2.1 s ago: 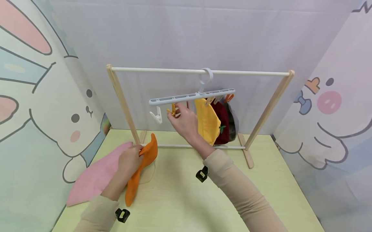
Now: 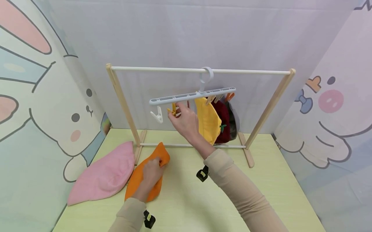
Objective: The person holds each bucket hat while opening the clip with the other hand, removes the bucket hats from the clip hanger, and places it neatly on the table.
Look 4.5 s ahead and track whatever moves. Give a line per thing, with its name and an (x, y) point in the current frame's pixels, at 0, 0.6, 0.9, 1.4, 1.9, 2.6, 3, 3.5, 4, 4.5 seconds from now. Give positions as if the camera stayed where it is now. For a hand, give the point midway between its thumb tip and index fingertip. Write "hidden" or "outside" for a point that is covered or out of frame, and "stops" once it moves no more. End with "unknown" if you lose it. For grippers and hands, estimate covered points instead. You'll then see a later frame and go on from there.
left hand: (162, 166) (164, 169) (165, 171) (165, 172) stops

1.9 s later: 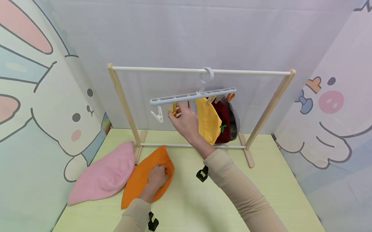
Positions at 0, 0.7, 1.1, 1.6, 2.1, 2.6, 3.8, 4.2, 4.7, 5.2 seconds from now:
right hand: (171, 109) (168, 107) (168, 106) (167, 106) (168, 104) (170, 104) (175, 112) (180, 113) (192, 111) (204, 112)

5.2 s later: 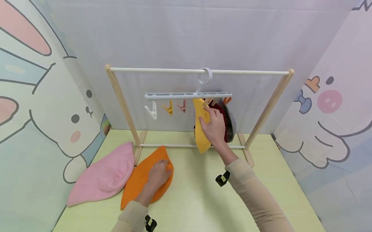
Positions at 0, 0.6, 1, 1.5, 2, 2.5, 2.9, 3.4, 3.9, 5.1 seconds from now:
yellow bucket hat: (202, 126) (202, 126) (203, 125) (203, 125) (202, 125) (204, 126) (205, 128) (206, 130) (207, 133) (203, 143)
left hand: (170, 169) (175, 159) (179, 152) (184, 144) (191, 136) (198, 132) (202, 130) (204, 126) (208, 120) (207, 110)
right hand: (202, 113) (210, 116) (213, 120) (212, 123) (212, 124) (216, 124) (218, 124) (217, 125) (217, 127) (213, 136)

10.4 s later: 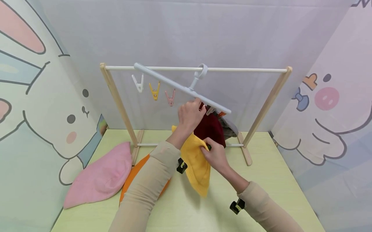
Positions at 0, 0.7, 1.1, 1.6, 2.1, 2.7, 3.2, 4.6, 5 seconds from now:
yellow bucket hat: (195, 160) (194, 170) (194, 172) (192, 174) (192, 174) (192, 176) stops
right hand: (201, 147) (198, 153) (198, 155) (197, 157) (200, 159) (202, 161) (204, 165) (207, 164) (208, 163)

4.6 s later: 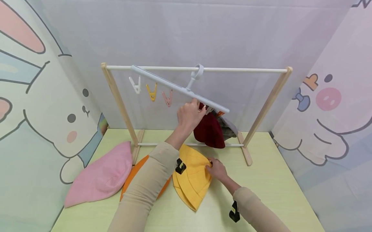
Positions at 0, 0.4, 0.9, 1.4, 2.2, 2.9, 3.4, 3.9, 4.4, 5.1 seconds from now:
right hand: (207, 164) (209, 163) (209, 160) (209, 156) (213, 146) (218, 140) (220, 137) (219, 135) (218, 131) (223, 130)

